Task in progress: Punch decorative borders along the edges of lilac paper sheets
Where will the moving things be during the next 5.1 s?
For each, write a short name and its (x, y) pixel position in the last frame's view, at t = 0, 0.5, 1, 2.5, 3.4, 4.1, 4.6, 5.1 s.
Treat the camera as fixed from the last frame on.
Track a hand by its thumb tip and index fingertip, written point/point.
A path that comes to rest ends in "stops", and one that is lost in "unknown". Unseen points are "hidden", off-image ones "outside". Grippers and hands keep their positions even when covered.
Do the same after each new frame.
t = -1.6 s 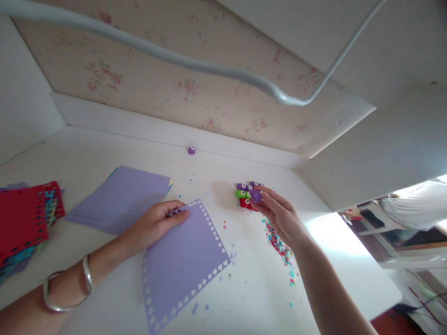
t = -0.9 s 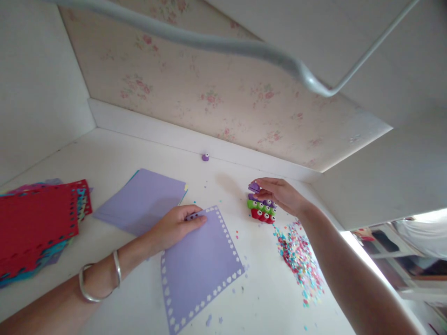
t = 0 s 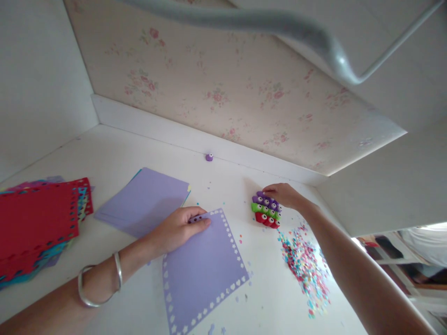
lilac sheet with punched border: (203, 269) (203, 266) (203, 265) (214, 205) (220, 212) (224, 218) stops
purple craft punch: (209, 157) (209, 157) (209, 159) (256, 233) (249, 239) (246, 248) stops
left hand: (214, 221)/(211, 227) (214, 219)/(210, 226) (213, 218)/(210, 224) (213, 222)/(210, 217) (214, 227)/(212, 228) (216, 230)/(213, 233) stops
right hand: (266, 193)/(262, 194) (235, 172)/(230, 168) (208, 159)/(207, 158) (261, 238)/(262, 231) (254, 245)/(250, 230) (249, 255)/(243, 239) (248, 257)/(241, 241) (245, 257)/(237, 247)

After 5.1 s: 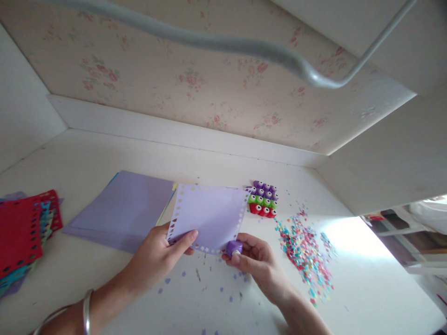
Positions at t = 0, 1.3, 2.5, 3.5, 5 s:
lilac sheet with punched border: (207, 218) (203, 213) (197, 206) (203, 209) (212, 231)
purple craft punch: (234, 249) (239, 255) (243, 254) (252, 179) (252, 183)
left hand: (198, 234)/(198, 234) (194, 224)/(193, 226) (195, 221)/(189, 227) (193, 220)/(190, 227) (196, 235)/(191, 211)
right hand: (231, 259)/(225, 247) (239, 270)/(231, 249) (248, 251)/(237, 245) (254, 180)/(248, 177) (242, 242)/(241, 243)

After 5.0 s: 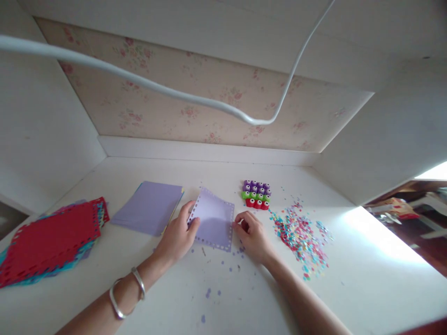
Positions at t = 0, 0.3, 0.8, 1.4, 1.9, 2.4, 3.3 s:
lilac sheet with punched border: (213, 220) (211, 224) (214, 224) (214, 224) (214, 224) (215, 224) (216, 234)
left hand: (199, 217)/(195, 203) (196, 226)/(190, 209) (189, 234)/(180, 246) (193, 235)/(180, 247) (195, 236)/(181, 246) (201, 230)/(192, 229) (195, 227)/(194, 230)
right hand: (236, 224)/(236, 225) (236, 227)/(235, 228) (247, 215)/(258, 230) (248, 215)/(257, 231) (245, 211)/(255, 227) stops

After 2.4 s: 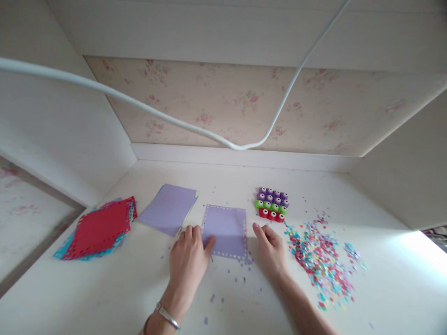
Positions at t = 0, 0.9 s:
lilac sheet with punched border: (225, 232) (224, 242)

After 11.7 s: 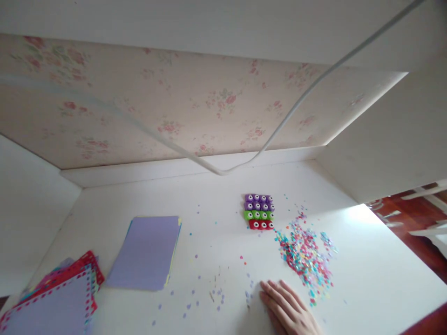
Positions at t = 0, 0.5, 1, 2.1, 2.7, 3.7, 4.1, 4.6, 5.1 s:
plain lilac sheet: (146, 251) (146, 251) (146, 251) (151, 253) (230, 276) (234, 276) (232, 275) (236, 257) (231, 259)
red craft punch: (270, 225) (270, 225) (270, 225) (272, 249) (259, 273) (209, 299) (203, 295) stops
right hand: (272, 314)/(259, 294) (272, 316)/(259, 296) (271, 280)/(264, 271) (279, 256)/(274, 247) (270, 281)/(263, 260) (247, 268)/(245, 243) (249, 266)/(253, 268) (256, 269)/(252, 261) (251, 270)/(247, 264)

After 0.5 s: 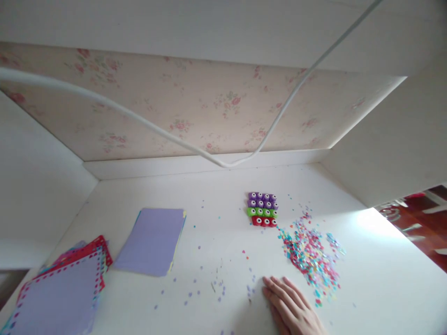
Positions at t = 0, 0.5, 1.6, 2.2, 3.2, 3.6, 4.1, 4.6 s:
plain lilac sheet: (152, 240) (152, 240) (157, 238) (231, 264) (235, 268) (233, 264) (237, 244) (232, 246)
red craft punch: (273, 222) (273, 222) (273, 243) (260, 263) (210, 283) (203, 280) stops
right hand: (272, 308)/(260, 287) (272, 271)/(264, 263) (279, 247)/(275, 240) (269, 267)/(263, 250) (248, 261)/(247, 237) (250, 257)/(254, 260) (256, 255)/(252, 250) (251, 255)/(247, 252)

